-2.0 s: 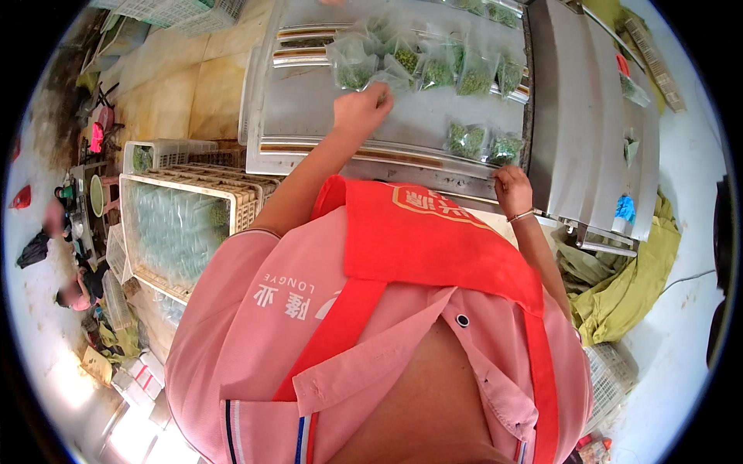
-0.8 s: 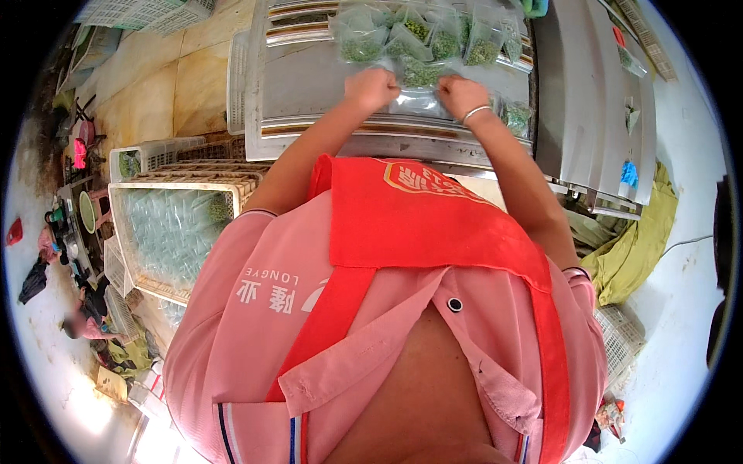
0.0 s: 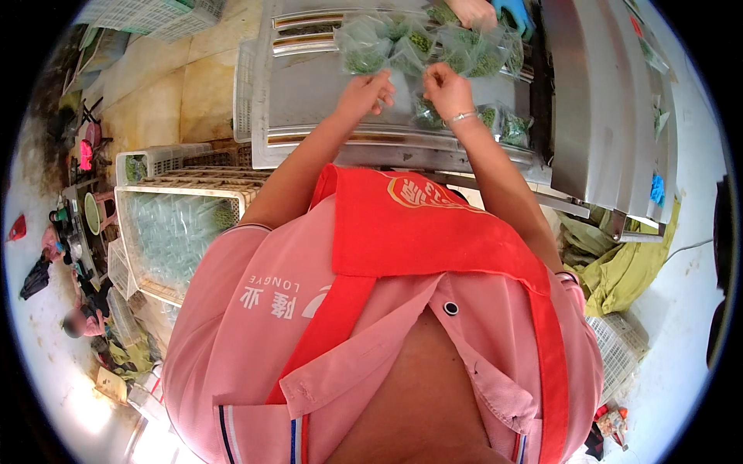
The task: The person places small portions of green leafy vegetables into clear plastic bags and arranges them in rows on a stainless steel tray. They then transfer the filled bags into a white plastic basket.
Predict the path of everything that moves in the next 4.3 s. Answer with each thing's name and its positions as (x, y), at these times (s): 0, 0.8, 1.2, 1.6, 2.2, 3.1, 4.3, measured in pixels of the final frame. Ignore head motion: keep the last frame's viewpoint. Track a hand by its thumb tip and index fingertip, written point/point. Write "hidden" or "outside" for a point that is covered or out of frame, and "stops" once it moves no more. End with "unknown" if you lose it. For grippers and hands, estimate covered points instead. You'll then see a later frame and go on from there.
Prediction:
clear bag of greens: (406, 61) (397, 106) (382, 83) (382, 103) stops
clear bag of greens: (363, 55) (363, 55) (363, 55) (363, 55) (338, 92) (340, 103) (329, 108)
clear bag of greens: (389, 28) (389, 28) (389, 28) (389, 28) (389, 28) (389, 28) (357, 52)
left hand: (391, 78)/(391, 93) (374, 118)/(372, 117) (355, 100)/(352, 98) (355, 116)/(349, 119) (318, 83)/(320, 87) (321, 119)/(316, 118) (317, 58)/(322, 77)
right hand: (422, 81)/(424, 75) (422, 129)/(424, 130) (403, 108)/(407, 109) (404, 142)/(402, 137) (369, 88)/(358, 108) (376, 131)/(374, 125) (361, 91)/(360, 91)

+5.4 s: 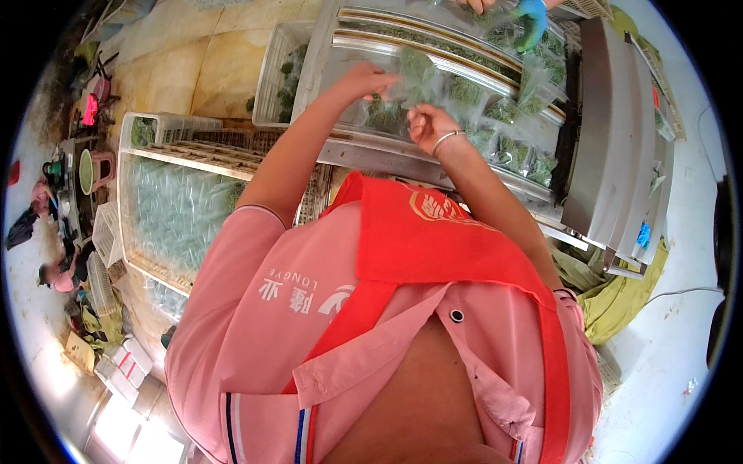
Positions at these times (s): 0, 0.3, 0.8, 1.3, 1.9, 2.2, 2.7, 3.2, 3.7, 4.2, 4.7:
clear bag of greens: (417, 75) (408, 86) (354, 102) stops
bunch of clear bags of greens: hidden hidden hidden hidden (223, 195) (226, 190) (230, 184) (202, 173) (473, 67) (502, 42) (502, 42)
left hand: (398, 81)/(390, 85) (381, 84)/(378, 85) (331, 114)/(324, 112) (332, 115)/(327, 112) (333, 118)/(318, 109) (240, 173)/(219, 177) (227, 185)/(224, 189) (203, 179)/(194, 182) (462, 54)/(452, 41) (503, 51)/(508, 29) (519, 115)/(516, 111)
right hand: (416, 104)/(416, 111) (412, 110)/(411, 116) (381, 136)/(385, 131) (383, 147)/(375, 135) (392, 143)/(386, 137) (405, 145)/(400, 138) (414, 148)/(410, 142) (420, 156)/(415, 151) (482, 160)/(480, 152) (555, 136)/(555, 126) (543, 104)/(539, 101)

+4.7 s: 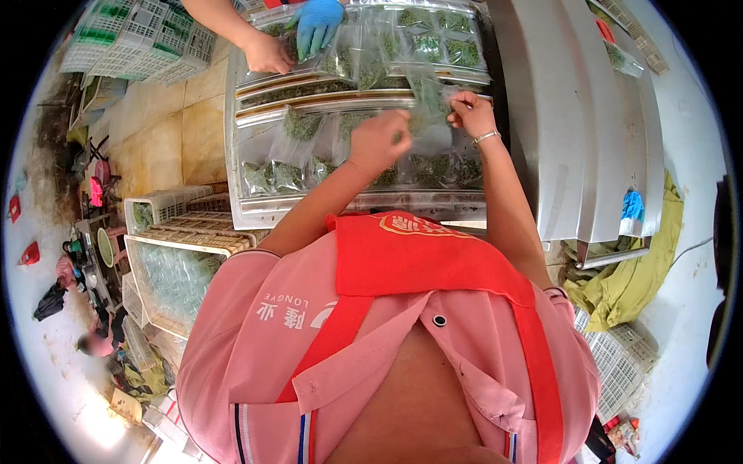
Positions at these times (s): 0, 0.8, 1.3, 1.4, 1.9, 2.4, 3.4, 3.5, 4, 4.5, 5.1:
bunch of clear bags of greens: (362, 56) (362, 56) (362, 56) (362, 56) (362, 56) (362, 56) (362, 56) (362, 56) (362, 56) (362, 56) (387, 58)
clear bag of greens: (430, 109) (456, 131) (462, 135) (465, 137) (469, 134) (463, 122) stops
clear bag of greens: (352, 128) (352, 128) (352, 128) (352, 128) (352, 128) (352, 128) (408, 143) (402, 146) (419, 124) stops
left hand: (406, 132)/(400, 130) (439, 113)/(434, 109) (444, 157)/(446, 125) (445, 155)/(447, 126) (453, 142)/(452, 123) (364, 155)/(359, 141) (376, 122)/(369, 114) (369, 127)/(361, 116) (369, 151)/(363, 143) (411, 124)/(409, 87) (395, 98)/(381, 77)
right hand: (453, 100)/(449, 99) (470, 119)/(474, 122) (474, 105)/(477, 100) (474, 98)/(477, 91) (472, 96)/(472, 89) (482, 89)/(479, 84) (423, 118)/(428, 113) (414, 123)/(417, 118) (444, 107)/(445, 104) (427, 97)/(412, 65) (433, 84)/(429, 62)

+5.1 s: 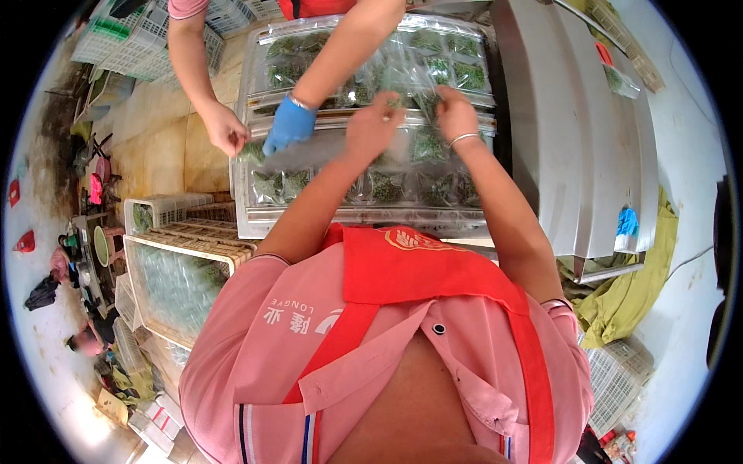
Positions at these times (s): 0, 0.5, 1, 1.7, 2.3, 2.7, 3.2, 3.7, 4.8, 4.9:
clear bag of greens: hidden hidden (388, 146) (365, 145) (382, 144) stops
clear bag of greens: hidden hidden hidden hidden (322, 178) (321, 180) (339, 172) (354, 138) (361, 147) (362, 147)
left hand: (407, 118)/(394, 96) (385, 83)/(380, 81) (385, 116)/(383, 107) (348, 149)/(338, 143) (320, 146)/(317, 148) (302, 157)/(308, 158) (317, 141)/(322, 141) (330, 128)/(326, 125) (350, 164)/(356, 138) (350, 162)/(355, 136)
right hand: (441, 106)/(439, 84) (431, 86)/(432, 83) (431, 106)/(430, 105) (386, 139)/(388, 137) (398, 114)/(401, 108) (421, 112)/(419, 110) (364, 152)/(361, 146) (376, 123)/(379, 127) (388, 107)/(387, 98) (387, 112)/(387, 104)

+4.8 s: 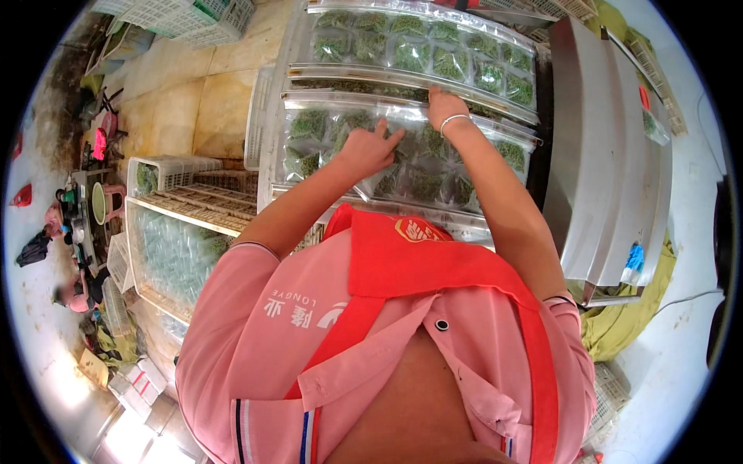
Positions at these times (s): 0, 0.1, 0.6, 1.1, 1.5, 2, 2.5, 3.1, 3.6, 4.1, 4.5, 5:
steel vacuum sealer lid: (609, 157) (609, 157) (609, 157) (609, 157) (609, 157) (596, 165) (583, 170) (436, 113) (448, 107) stops
clear bag of greens: hidden hidden (372, 165) (505, 173) (645, 224) (401, 149) stops
left hand: (390, 155)/(401, 129) (390, 152)/(400, 127) (373, 121)/(368, 118) (457, 147)/(461, 145) (536, 278)/(543, 271) (599, 302)/(608, 294) (590, 328)/(598, 329) (361, 258)/(356, 252) (527, 296)/(538, 273) (568, 212)/(570, 185) (554, 231)/(557, 194) (561, 230)/(565, 191)
right hand: (436, 103)/(434, 93) (434, 107)/(434, 99) (419, 122)/(418, 108) (553, 207)/(541, 204) (631, 230)/(641, 222) (638, 283)/(634, 285) (648, 337)/(653, 323) (506, 258)/(521, 230) (586, 217)/(581, 208) (636, 185)/(631, 174) (622, 227)/(631, 214) (623, 180)/(617, 171)

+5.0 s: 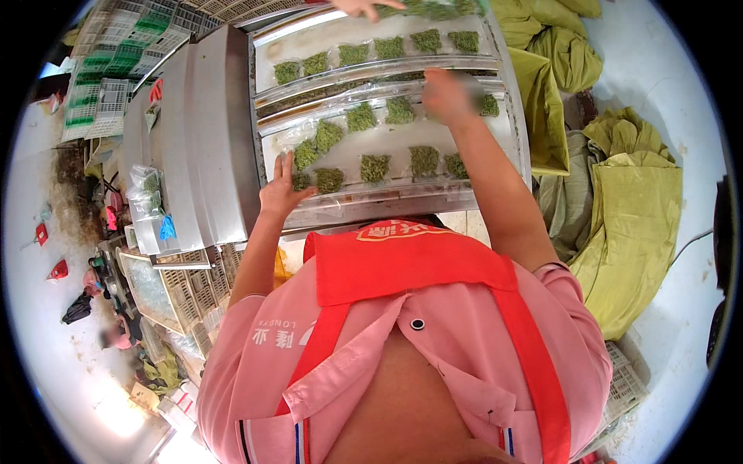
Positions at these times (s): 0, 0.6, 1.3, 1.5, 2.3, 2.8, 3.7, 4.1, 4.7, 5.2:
bunch of vacuum-sealed bags of greens: (381, 142) (389, 141) (526, 102) (544, 101) (535, 112) (529, 119) hidden hidden hidden hidden
pair of vacuum-sealed bags of greens: hidden hidden (448, 65) (448, 65) (505, 81) hidden hidden hidden hidden hidden
small clear bag of greens: (152, 115) (152, 115) (152, 115) (152, 115) (152, 115) (152, 115) (152, 115) (153, 110) (182, 118) (306, 186)
left hand: (314, 191)/(287, 150) (323, 187)/(315, 129) (518, 126)/(514, 84) (535, 123)/(532, 91) (356, 201)/(352, 187) (365, 200)/(361, 184) (176, 157)/(172, 152) (168, 114)/(167, 109) (184, 119)/(180, 113) (297, 197)/(302, 190)
right hand: (427, 74)/(427, 68) (450, 149)/(461, 118) (539, 130)/(552, 116) (558, 125)/(565, 118) (494, 88)/(493, 66) (491, 79)/(497, 72) (395, 157)/(391, 149) (416, 189)/(418, 179) (328, 163)/(329, 166) (339, 169)/(339, 181)

